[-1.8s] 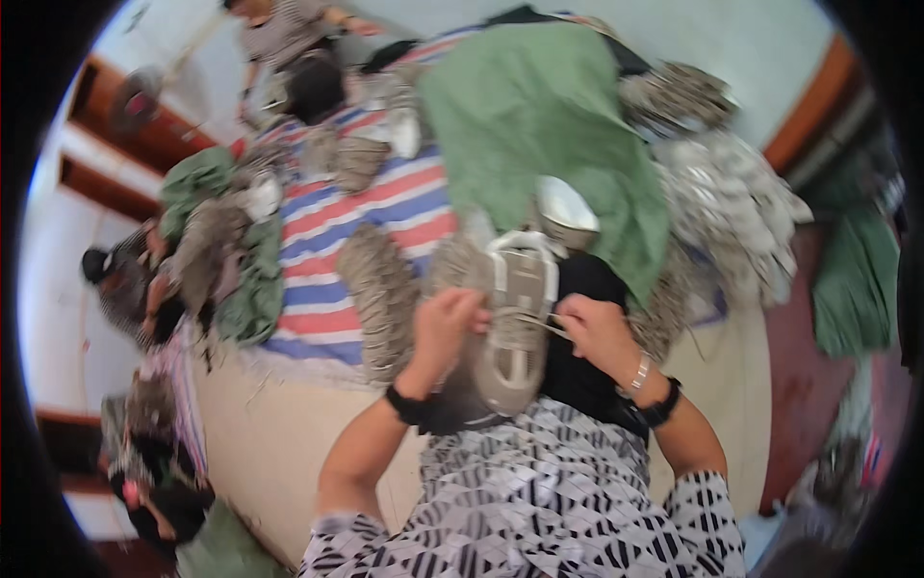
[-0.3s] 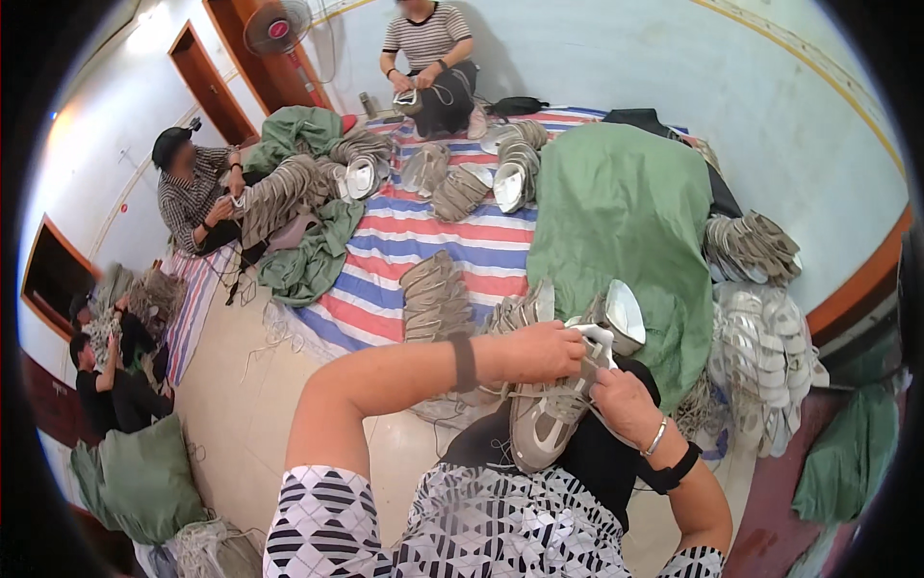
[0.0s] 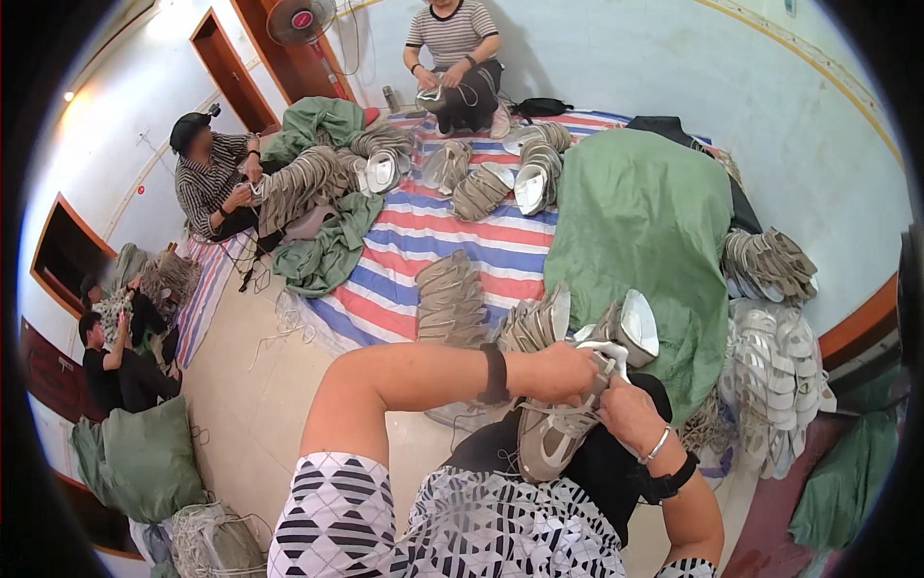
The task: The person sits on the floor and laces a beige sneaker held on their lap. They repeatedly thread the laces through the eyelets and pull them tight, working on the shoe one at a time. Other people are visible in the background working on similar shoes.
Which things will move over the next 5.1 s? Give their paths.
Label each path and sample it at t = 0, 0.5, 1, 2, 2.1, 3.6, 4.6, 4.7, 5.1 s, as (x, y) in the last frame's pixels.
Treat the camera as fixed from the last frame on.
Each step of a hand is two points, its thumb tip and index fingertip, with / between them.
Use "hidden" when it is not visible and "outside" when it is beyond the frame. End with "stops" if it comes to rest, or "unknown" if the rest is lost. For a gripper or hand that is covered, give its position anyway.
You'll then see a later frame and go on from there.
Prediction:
beige sneaker upper: (563, 416) (577, 412) (572, 415) (570, 415) (570, 414) (562, 415) (579, 427) (575, 411) (567, 427)
beige shoelace: (575, 405) (599, 401) (602, 414) (605, 417) (606, 418) (627, 427) (602, 423) (619, 433) (603, 428)
left hand: (577, 404)/(574, 392) (595, 362)/(597, 362) (574, 390)/(574, 386) (572, 383)/(573, 378) (573, 384)/(573, 380) (593, 409)/(593, 400) (600, 417)/(608, 419) (607, 456)/(613, 457) (600, 414)/(611, 404)
right hand: (603, 407)/(606, 402) (623, 379)/(625, 380) (635, 386)/(629, 380) (637, 390)/(627, 387) (637, 390)/(628, 387) (660, 397)/(659, 393) (598, 391)/(596, 391) (595, 390)/(593, 389) (605, 402)/(606, 402)

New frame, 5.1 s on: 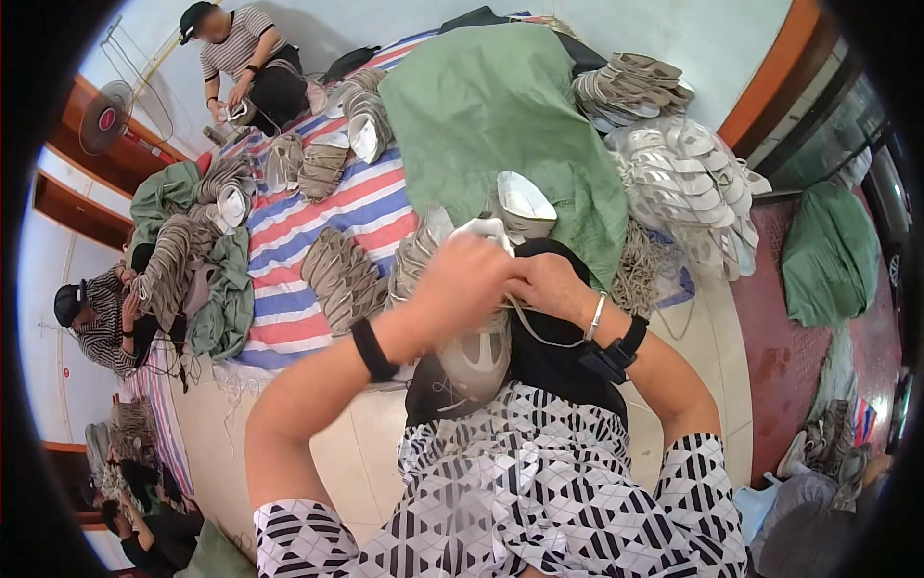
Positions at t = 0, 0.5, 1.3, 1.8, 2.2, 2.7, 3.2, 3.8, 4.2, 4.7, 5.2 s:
beige sneaker upper: (476, 329) (477, 318) (474, 322) (476, 314) (471, 311) (473, 312) (480, 310) (472, 310) stops
beige shoelace: (514, 311) (491, 303) (490, 303) (485, 304) (474, 288) (484, 292) (491, 292) (475, 296) stops
left hand: (502, 299)/(506, 284) (469, 283)/(460, 279) (483, 290)/(466, 283) (470, 305)/(473, 323) (271, 252)/(279, 246) (407, 287)/(409, 269) (457, 288)/(448, 294) (431, 292)/(426, 294) (414, 248)/(417, 244) (375, 258)/(381, 253) (404, 258)/(408, 255)
right hand: (506, 285)/(510, 284) (504, 281)/(508, 281) (497, 265)/(499, 271) (502, 303)/(518, 302) (680, 245)/(674, 254) (636, 260)/(629, 259) (536, 283)/(543, 286) (501, 311)/(504, 303) (519, 295)/(527, 296) (521, 286)/(524, 277) (507, 310)/(507, 305)

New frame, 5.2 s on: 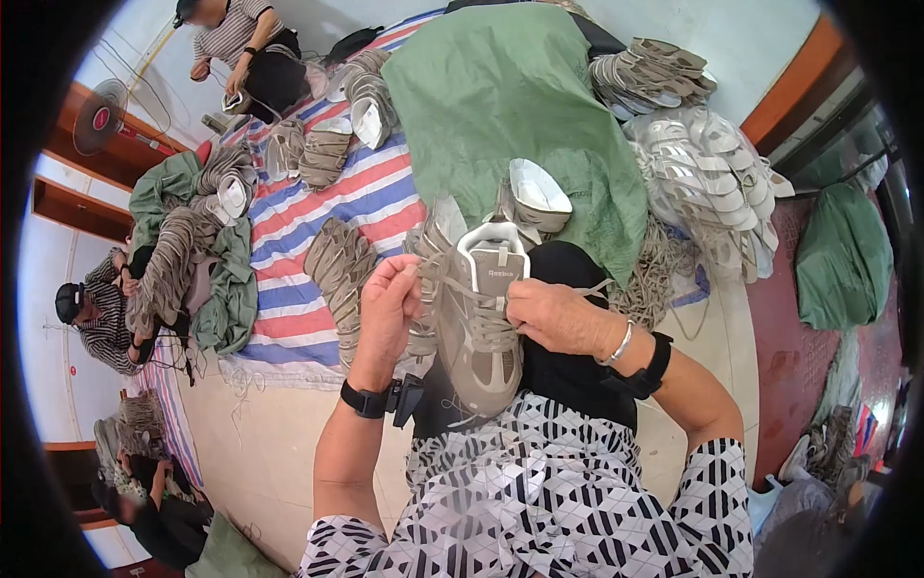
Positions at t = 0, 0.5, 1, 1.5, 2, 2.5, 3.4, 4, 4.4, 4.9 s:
beige shoelace: (488, 306) (490, 300) (487, 305) (497, 305) (505, 303) (498, 304) (492, 308) (543, 278) (596, 230) (490, 307)
left hand: (410, 266)/(414, 262) (360, 257)/(359, 243) (401, 307)/(406, 303) (430, 288)/(435, 275) (447, 293)/(454, 298) (459, 294)/(466, 309) (450, 303)/(466, 284) (509, 316)/(511, 299) (517, 303)/(517, 295) (451, 299)/(459, 282)
right hand: (522, 323)/(522, 318) (534, 349)/(525, 340) (607, 310)/(605, 311) (622, 269)/(617, 248) (549, 307)/(555, 309) (541, 296)/(545, 299) (532, 302)/(538, 300) (534, 218)/(537, 226) (789, 33)/outside (502, 279)/(497, 274)

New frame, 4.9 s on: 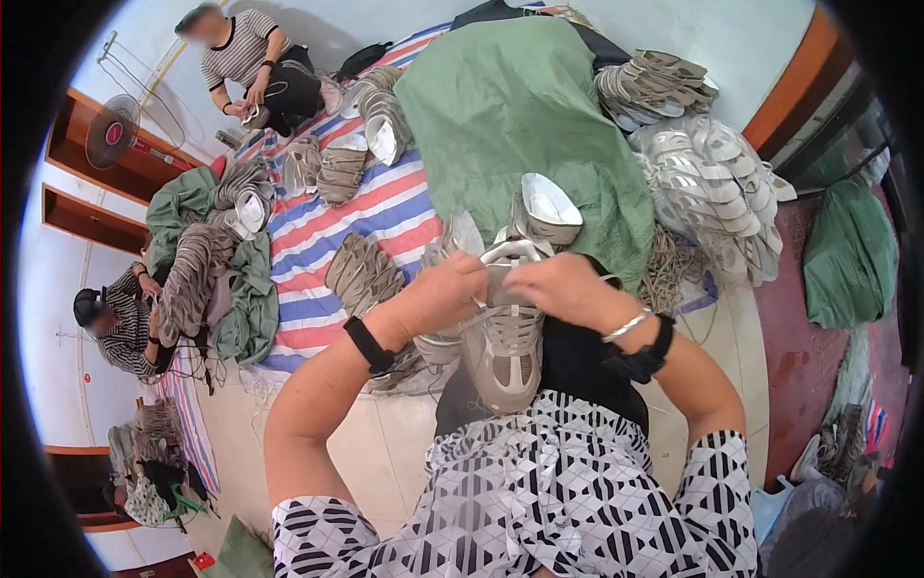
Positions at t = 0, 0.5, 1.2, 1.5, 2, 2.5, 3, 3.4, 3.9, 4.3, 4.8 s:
beige shoelace: (508, 318) (504, 321) (530, 300) (585, 303) (535, 307) (508, 309) (508, 313) (510, 312) (508, 314) (506, 313) (512, 323)
left hand: (471, 311)/(479, 295) (474, 305)/(468, 294) (479, 318)/(469, 308) (561, 284)/(561, 273) (296, 228)/(301, 231) (353, 262)/(363, 264) (469, 308)/(472, 311) (476, 299)/(471, 302) (472, 302)/(487, 283) (493, 295)/(483, 290) (477, 173)/(490, 175)
right hand: (518, 292)/(514, 288) (505, 286)/(500, 278) (791, 187)/(793, 184) unknown

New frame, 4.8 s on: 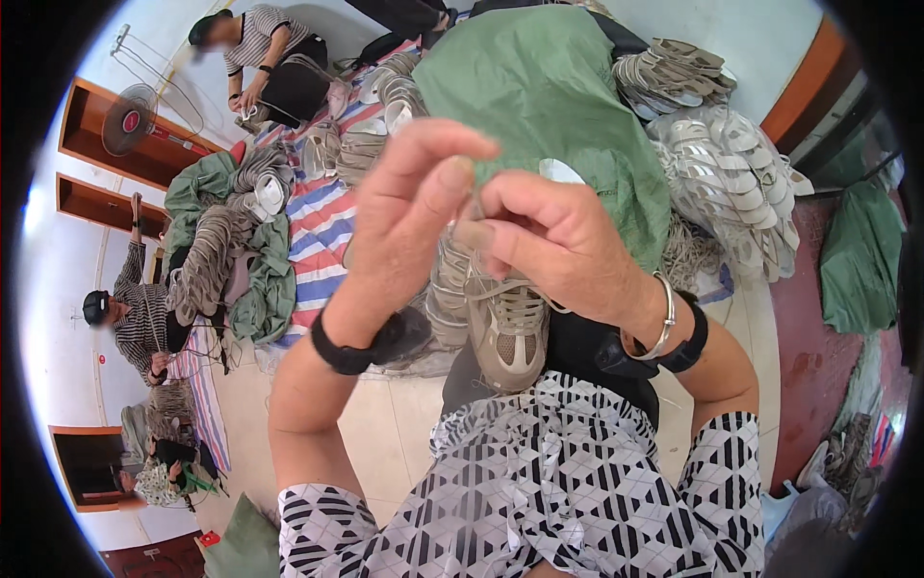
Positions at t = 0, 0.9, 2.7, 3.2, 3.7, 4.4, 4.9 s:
beige sneaker upper: (508, 315) (513, 305) (505, 309) (510, 307) (506, 309) (507, 308) (439, 308)
beige shoelace: (508, 292) (517, 285) (515, 292) (526, 292) (514, 291) (513, 295) (424, 291)
left hand: (474, 145)/(489, 149) (345, 237)/(354, 244) (482, 272)/(496, 260) (482, 274)/(484, 262) (485, 267)/(489, 259) (474, 273)/(477, 288) (405, 255)/(423, 246)
right hand: (484, 235)/(472, 237) (617, 244)/(619, 244) (554, 267)/(551, 266) (554, 174)/(553, 173) (538, 233)/(538, 231) (558, 291)/(562, 286) (572, 262)/(558, 268)

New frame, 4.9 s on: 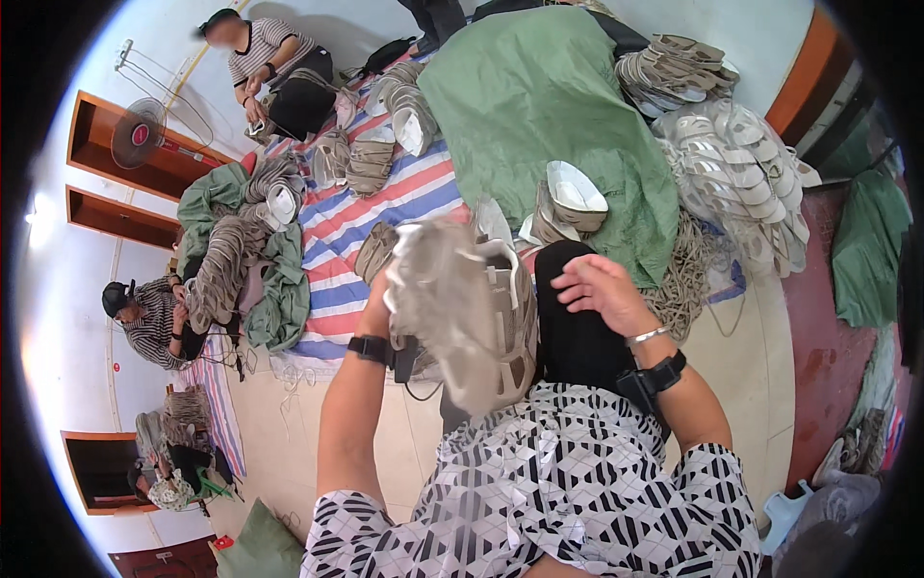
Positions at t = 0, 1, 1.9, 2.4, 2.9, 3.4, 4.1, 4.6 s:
beige sneaker upper: (448, 311) (401, 305) hidden hidden hidden hidden hidden hidden
beige shoelace: (433, 293) (383, 305) hidden hidden hidden hidden hidden hidden
beige sneaker upper: (514, 329) (541, 304) (511, 321) (520, 305) (508, 307) (524, 310) (521, 306) (561, 314)
beige shoelace: hidden hidden hidden hidden (648, 296) (681, 257) (726, 209) (661, 202)
left hand: (414, 259)/(432, 250) (363, 298)/(378, 284) (505, 288)/(482, 241) (510, 278)/(490, 233) (505, 281)/(484, 236) (518, 277)/(506, 228) (511, 267)/(494, 217) (640, 185)/(652, 153)
right hand: (579, 262)/(565, 269) (546, 237)/(529, 226) (518, 243)/(522, 238) (724, 274)/(719, 274) (644, 295)/(647, 294) (686, 241)/(686, 252) (733, 150)/(725, 155) (665, 157)/(663, 171)

